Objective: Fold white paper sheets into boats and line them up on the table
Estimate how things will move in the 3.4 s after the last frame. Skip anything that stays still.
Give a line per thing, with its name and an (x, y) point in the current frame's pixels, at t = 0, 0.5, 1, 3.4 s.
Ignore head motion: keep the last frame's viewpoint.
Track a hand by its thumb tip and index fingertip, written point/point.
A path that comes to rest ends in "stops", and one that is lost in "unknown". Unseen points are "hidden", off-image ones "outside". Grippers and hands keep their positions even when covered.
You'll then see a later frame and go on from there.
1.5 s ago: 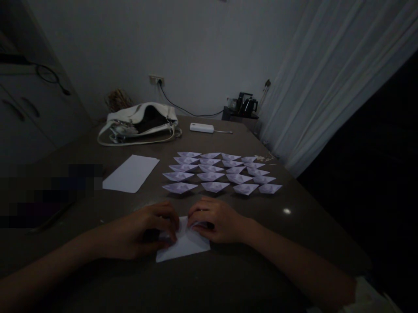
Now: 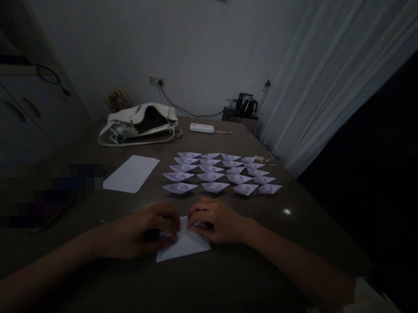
left hand: (168, 244)/(178, 245) (167, 244)/(177, 245) (167, 245)/(177, 246) (184, 223)/(180, 223)

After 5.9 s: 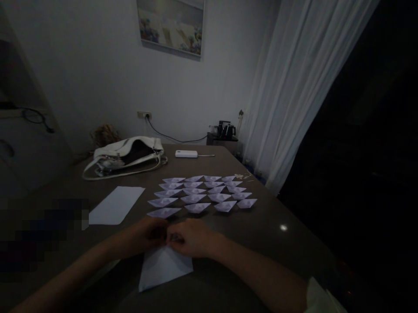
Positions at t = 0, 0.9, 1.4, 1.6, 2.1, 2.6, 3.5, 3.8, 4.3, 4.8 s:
white paper sheet: (166, 263) (167, 263) (169, 262) (170, 261) (172, 240) (169, 238) (160, 224) (158, 224) (165, 233) (165, 234)
right hand: (172, 246)/(167, 244) (171, 247)/(170, 242) (170, 247)/(170, 237) (169, 245)/(168, 240) (173, 226)/(173, 225) (171, 220)/(173, 222) (187, 200)/(188, 203) (181, 203)/(182, 203) (170, 220)/(172, 225) (173, 216)/(178, 221)

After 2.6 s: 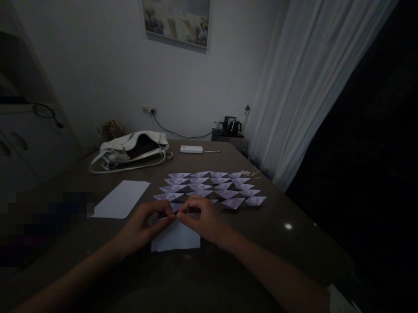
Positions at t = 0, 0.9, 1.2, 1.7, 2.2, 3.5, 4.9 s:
white paper sheet: (176, 235) (166, 219) (164, 220) (171, 229) (171, 231) (179, 223) (173, 234)
left hand: (175, 216)/(170, 223) (163, 203)/(157, 212) (160, 203)/(156, 211) (171, 216)/(175, 218) (169, 214)/(169, 221) (165, 208)/(166, 213) (166, 226)/(168, 231)
right hand: (178, 216)/(179, 217) (194, 195)/(194, 198) (187, 198)/(188, 199) (177, 216)/(178, 221) (179, 211)/(185, 217) (189, 202)/(197, 208) (168, 236)/(177, 239)

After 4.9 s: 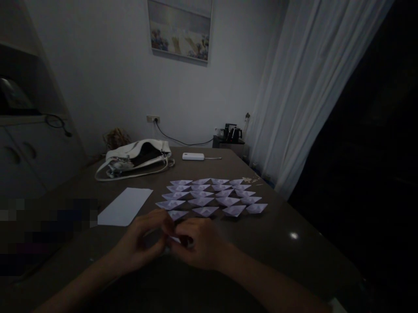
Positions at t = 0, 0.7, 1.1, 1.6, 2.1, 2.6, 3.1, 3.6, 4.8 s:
white paper sheet: (175, 241) (168, 262) (173, 252) (174, 247) (175, 246) (180, 234) (176, 230) (173, 241) (173, 236)
left hand: (168, 233)/(170, 238) (167, 235)/(168, 240) (161, 230)/(163, 233) (159, 229)/(162, 229) (156, 227)/(159, 227) (158, 213)/(162, 219) (164, 214)/(161, 220) (170, 235)/(171, 240) (165, 229)/(161, 241)
right hand: (170, 244)/(179, 247) (174, 244)/(182, 254) (179, 237)/(187, 251) (181, 234)/(188, 248) (183, 233)/(189, 246) (189, 225)/(196, 240) (186, 225)/(187, 233) (181, 225)/(174, 225) (190, 221)/(189, 222)

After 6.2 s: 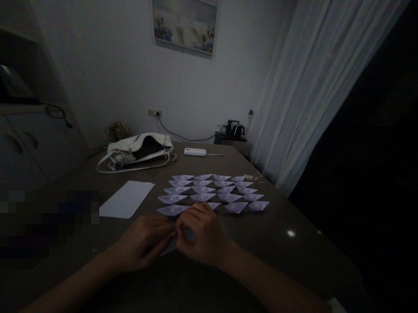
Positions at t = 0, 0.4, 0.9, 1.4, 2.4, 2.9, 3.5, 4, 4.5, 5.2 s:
white paper sheet: (173, 242) (176, 233) (174, 223) (176, 223) (182, 229) (184, 224) (179, 223) (174, 220) (158, 235) (175, 228)
left hand: (173, 234)/(172, 244) (168, 223)/(164, 236) (164, 218)/(160, 232) (162, 219)/(165, 222) (147, 200)/(147, 204) (157, 210)/(160, 213) (153, 202)/(158, 212) (158, 201)/(155, 211) (165, 205)/(164, 212) (175, 217)/(171, 225)
right hand: (181, 232)/(180, 232) (192, 215)/(191, 216) (189, 210)/(186, 208) (178, 228)/(179, 233) (191, 229)/(194, 238) (191, 228)/(192, 236) (197, 209)/(201, 217) (200, 204)/(189, 209) (172, 238)/(169, 232) (182, 213)/(186, 214)

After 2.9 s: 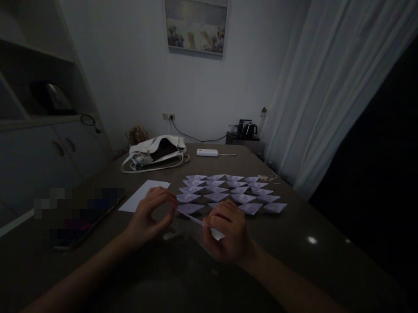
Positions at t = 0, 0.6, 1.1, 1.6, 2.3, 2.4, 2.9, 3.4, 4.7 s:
white paper sheet: (200, 222) (195, 220) (190, 218) (176, 231) (191, 225) (192, 226) (194, 227) (192, 229) (188, 229)
left hand: (174, 208)/(177, 211) (170, 199)/(175, 209) (175, 199)/(172, 208) (182, 203)/(181, 210) (190, 215)/(187, 223) (190, 215)/(187, 222) (189, 215)/(187, 225) (188, 215)/(184, 229) (186, 211)/(180, 225)
right hand: (206, 226)/(208, 233) (212, 208)/(216, 216) (215, 203)/(204, 208) (189, 235)/(186, 229) (197, 212)/(201, 212) (197, 212)/(201, 211) (197, 212)/(201, 212) (196, 212)/(198, 212) (196, 212)/(197, 214)

